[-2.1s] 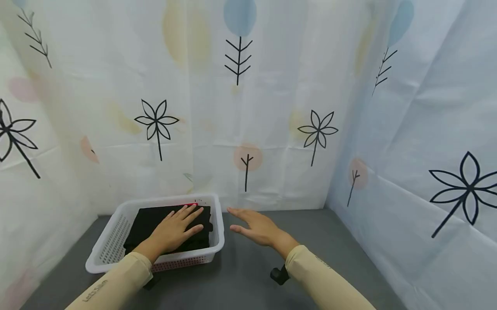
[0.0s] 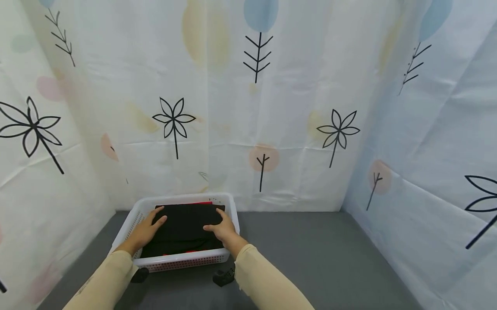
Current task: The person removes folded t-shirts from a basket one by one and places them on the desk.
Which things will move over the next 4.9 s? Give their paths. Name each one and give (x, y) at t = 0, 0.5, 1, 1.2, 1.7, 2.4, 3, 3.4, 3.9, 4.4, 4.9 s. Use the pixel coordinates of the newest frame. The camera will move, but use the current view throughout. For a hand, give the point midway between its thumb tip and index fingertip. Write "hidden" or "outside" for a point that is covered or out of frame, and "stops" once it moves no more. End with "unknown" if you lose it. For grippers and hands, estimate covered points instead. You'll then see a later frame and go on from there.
folded black t-shirt: (185, 229) (185, 228) (186, 227) (185, 228) (183, 228) (186, 228) (187, 222) (200, 219) (224, 212) (239, 211) (251, 216)
left hand: (162, 213) (164, 218) (163, 219) (162, 219) (161, 218) (161, 215) (161, 209) (175, 205) (196, 202) (211, 201) (223, 204)
right hand: (208, 218) (208, 221) (208, 220) (208, 220) (208, 219) (211, 215) (215, 209) (229, 205) (250, 200) (265, 201) (279, 206)

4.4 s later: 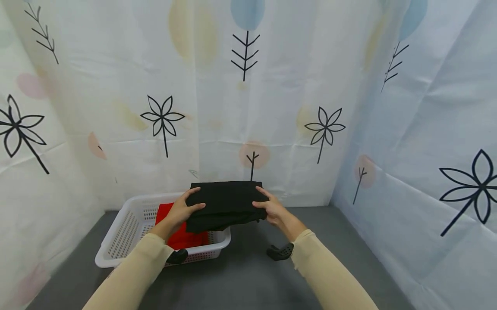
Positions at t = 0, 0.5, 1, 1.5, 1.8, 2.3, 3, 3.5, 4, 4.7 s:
folded black t-shirt: (227, 204) (239, 208) (248, 210) (256, 210) (263, 211) (270, 211) (280, 215) (281, 218) (282, 222) (280, 225)
left hand: (200, 197) (212, 200) (221, 201) (229, 201) (235, 201) (243, 203) (255, 207) (255, 212) (258, 218) (256, 220)
right hand: (253, 196) (266, 200) (275, 201) (284, 203) (290, 203) (298, 205) (307, 209) (306, 213) (307, 219) (303, 221)

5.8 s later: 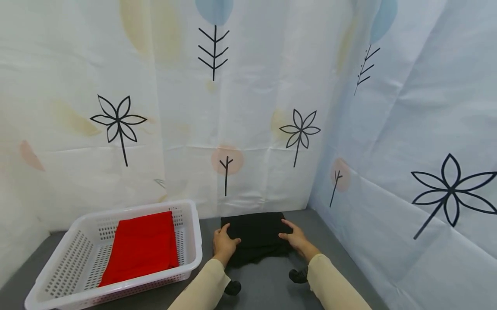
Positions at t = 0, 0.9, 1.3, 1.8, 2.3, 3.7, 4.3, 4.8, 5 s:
left hand: (233, 233) (216, 204) (189, 200) (152, 199) (127, 209) (128, 226) stops
right hand: (281, 228) (270, 208) (253, 207) (231, 207) (204, 213) (166, 226) (158, 237) (160, 243) (160, 244)

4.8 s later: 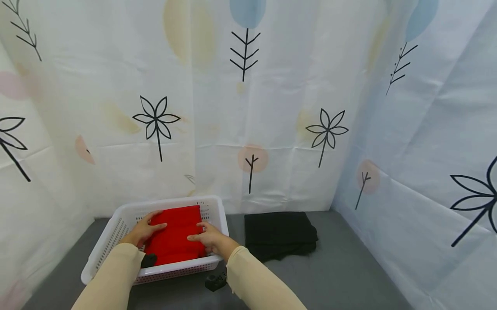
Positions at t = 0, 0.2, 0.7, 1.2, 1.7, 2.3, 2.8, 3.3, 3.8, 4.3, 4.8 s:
right hand: (190, 233) (190, 235) (189, 240) (187, 244) (186, 245) (187, 245) (186, 246) (186, 244) (184, 240) (186, 237) (190, 231)

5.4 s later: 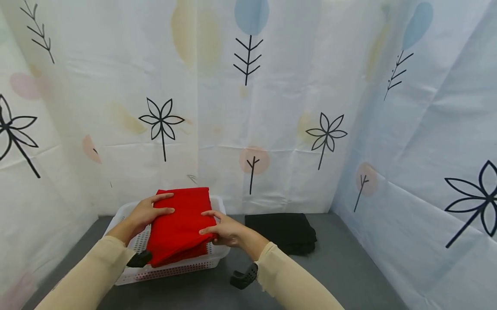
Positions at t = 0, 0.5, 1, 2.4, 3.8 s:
folded red t-shirt: (182, 224) (187, 228) (204, 238) (240, 251) (290, 265)
left hand: (170, 203) (177, 205) (190, 215) (225, 227) (269, 241)
right hand: (198, 224) (208, 228) (221, 239) (259, 254) (311, 268)

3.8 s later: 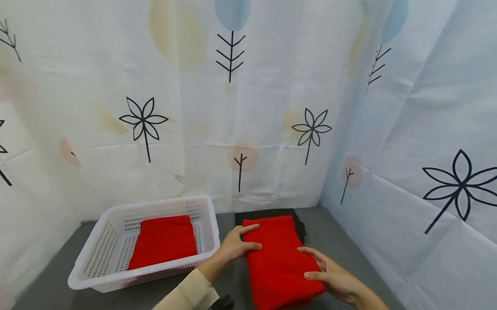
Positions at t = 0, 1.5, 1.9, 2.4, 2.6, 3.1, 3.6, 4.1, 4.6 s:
folded red t-shirt: (280, 260) (312, 266) (315, 270) (317, 274) stops
left hand: (259, 238) (291, 248) (294, 254) (296, 259) (297, 259) (294, 260) (280, 258) (259, 232) (210, 207)
right hand: (300, 262) (333, 271) (337, 276) (338, 282) (338, 284) (338, 287) unknown

